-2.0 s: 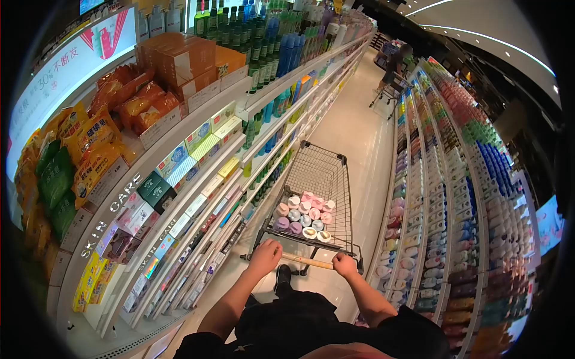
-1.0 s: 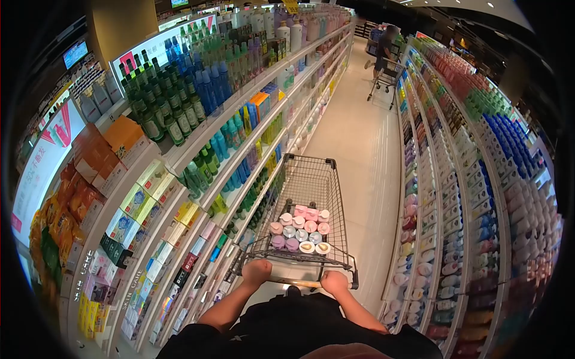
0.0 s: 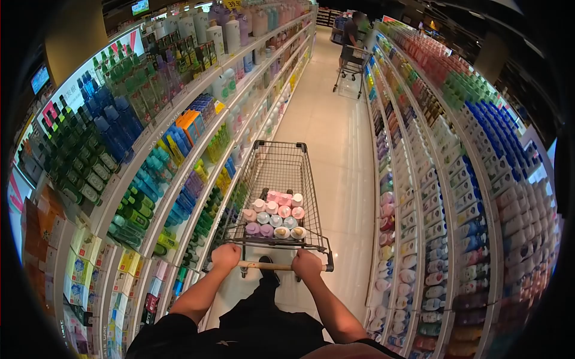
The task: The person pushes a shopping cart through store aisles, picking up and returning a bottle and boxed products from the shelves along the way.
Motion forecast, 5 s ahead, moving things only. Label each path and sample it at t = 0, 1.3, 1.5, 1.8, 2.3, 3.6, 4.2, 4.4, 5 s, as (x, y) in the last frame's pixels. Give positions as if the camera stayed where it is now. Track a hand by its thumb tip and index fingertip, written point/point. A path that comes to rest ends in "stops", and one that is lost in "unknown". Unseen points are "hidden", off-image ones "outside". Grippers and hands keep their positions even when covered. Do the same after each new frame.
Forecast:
wire shopping cart with bottles: (277, 202) (294, 133) (301, 127) (311, 121) (323, 112) (328, 83) (330, 72) (330, 72) (327, 64)
left hand: (237, 248)/(235, 251) (269, 164)/(267, 169) (275, 155)/(271, 160) (278, 147)/(275, 152) (285, 131)/(282, 136) (327, 124)/(324, 131) (328, 84)/(325, 87) (314, 81)/(311, 84) (314, 72)/(312, 74)
right hand: (298, 257)/(299, 257) (318, 176)/(319, 180) (322, 166)/(322, 169) (324, 154)/(324, 157) (329, 136)/(329, 139) (336, 104)/(336, 108) (336, 94)/(337, 97) (337, 90)/(337, 93) (337, 80)/(337, 83)

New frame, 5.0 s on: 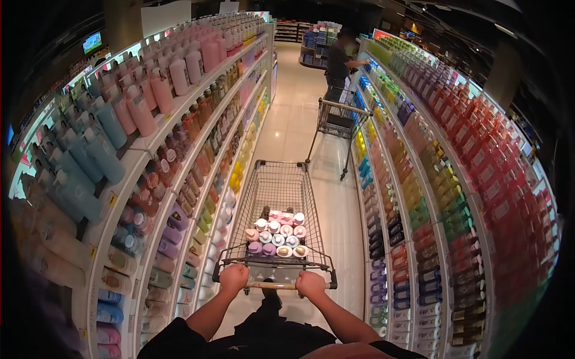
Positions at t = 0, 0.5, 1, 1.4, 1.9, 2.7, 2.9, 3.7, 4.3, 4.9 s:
wire shopping cart with bottles: (279, 221) (269, 187) (269, 166) (275, 148) (282, 132) (284, 133) (285, 140) (298, 181) (305, 207) (304, 236)
left hand: (245, 268)/(241, 272) (248, 228)/(247, 232) (251, 199)/(248, 204) (252, 179)/(251, 184) (258, 161)/(256, 166) (268, 165)/(266, 172) (271, 174)/(269, 181) (308, 228)/(306, 235) (332, 259)/(334, 266) (354, 275)/(357, 281)
right hand: (300, 278)/(302, 280) (301, 239)/(302, 241) (299, 212)/(300, 215) (297, 190)/(298, 195) (299, 169)/(299, 174) (309, 170)/(309, 175) (313, 179)/(314, 183) (346, 210)/(347, 212) (361, 228)/(362, 227) (365, 233)/(363, 231)

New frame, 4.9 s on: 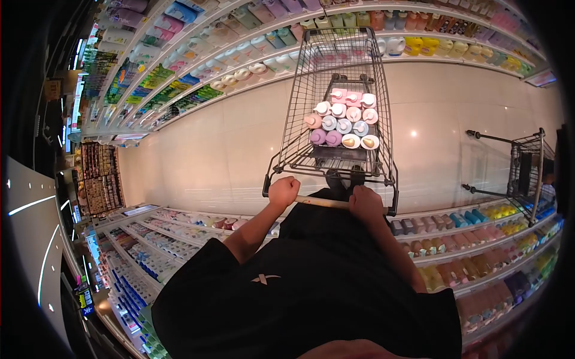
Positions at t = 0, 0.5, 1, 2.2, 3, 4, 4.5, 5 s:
wire shopping cart with bottles: (340, 112) (290, 118) (246, 124) (185, 125) (162, 131) (145, 144) (138, 141) (133, 139)
left hand: (296, 181)/(293, 187) (280, 192)/(279, 198) (263, 185)/(267, 190) (210, 146)/(217, 151) (180, 145)/(185, 148) (155, 150)/(161, 152) (148, 148)/(153, 150) (144, 149)/(148, 151)
right hand: (353, 196)/(357, 194) (337, 184)/(339, 185) (307, 153)/(311, 153) (222, 102)/(226, 101) (183, 108)/(186, 107) (161, 119)/(163, 118) (152, 119)/(154, 118) (144, 123)/(147, 122)

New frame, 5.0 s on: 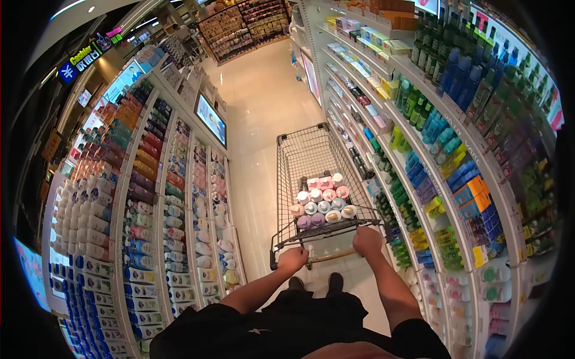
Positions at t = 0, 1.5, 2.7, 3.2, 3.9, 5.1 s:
wire shopping cart with bottles: (319, 188) (265, 133) (282, 90) (271, 82) (266, 89) (286, 78)
left hand: (306, 251)/(303, 256) (264, 184)/(263, 190) (265, 136)/(264, 141) (264, 121)/(264, 125) (267, 122)/(265, 123) (274, 123)/(273, 127)
right hand: (358, 234)/(360, 236) (312, 177)/(314, 180) (303, 120)/(305, 122) (300, 109)/(302, 112) (300, 106)/(301, 107) (309, 102)/(308, 101)

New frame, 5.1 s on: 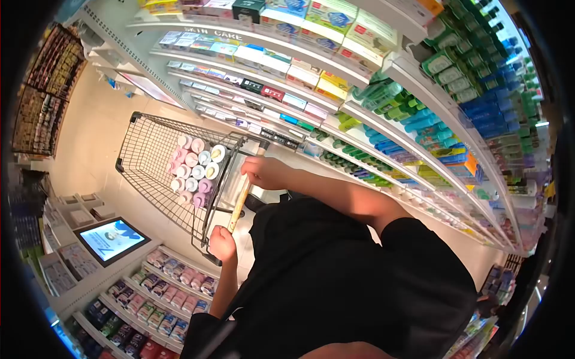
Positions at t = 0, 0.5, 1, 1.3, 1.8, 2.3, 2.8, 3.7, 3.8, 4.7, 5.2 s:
wire shopping cart with bottles: (184, 172) (203, 165) (213, 166) (237, 178) (237, 178) (237, 178) (237, 178) (237, 178) (237, 178) (227, 162) (212, 167)
clear green bottle with mint cap: (377, 93) (377, 93) (380, 92) (380, 107) (350, 173) (348, 183) (357, 175) (384, 98) stops
left hand: (221, 228)/(223, 231) (226, 224)/(227, 228) (231, 219)/(230, 221) (295, 191)/(294, 186) (338, 173)/(354, 177) (373, 200)/(369, 209) (370, 200)/(359, 188) (334, 200)/(329, 189) (332, 200)/(327, 190) (240, 193)/(235, 196) (238, 197)/(238, 201)
right hand: (251, 175)/(247, 173) (389, 114)/(395, 107) (391, 94)/(394, 101) (390, 115)/(396, 104) (392, 164)/(386, 157) (364, 167)/(352, 169) (385, 170)/(374, 164) (388, 104)/(400, 89) (389, 103)/(401, 87) (362, 179)/(358, 175) (354, 180)/(350, 179)

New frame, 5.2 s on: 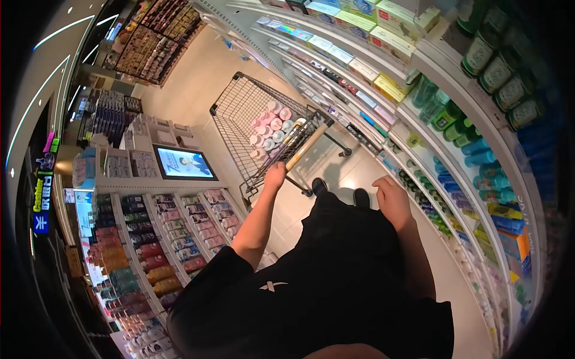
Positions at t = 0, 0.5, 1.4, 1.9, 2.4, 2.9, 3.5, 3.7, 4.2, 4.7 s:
wire shopping cart with bottles: (265, 127) (258, 134) (220, 132) (214, 132) (209, 138) (210, 139) (212, 136) stops
left hand: (280, 163)/(282, 168) (263, 185)/(266, 184) (244, 189)/(242, 186) (235, 185)/(237, 189) (228, 186)/(230, 189) stops
right hand: (380, 189)/(376, 186) (344, 159)/(341, 156) (298, 142)/(295, 136) (288, 146)/(285, 138) (279, 153)/(275, 146) stops

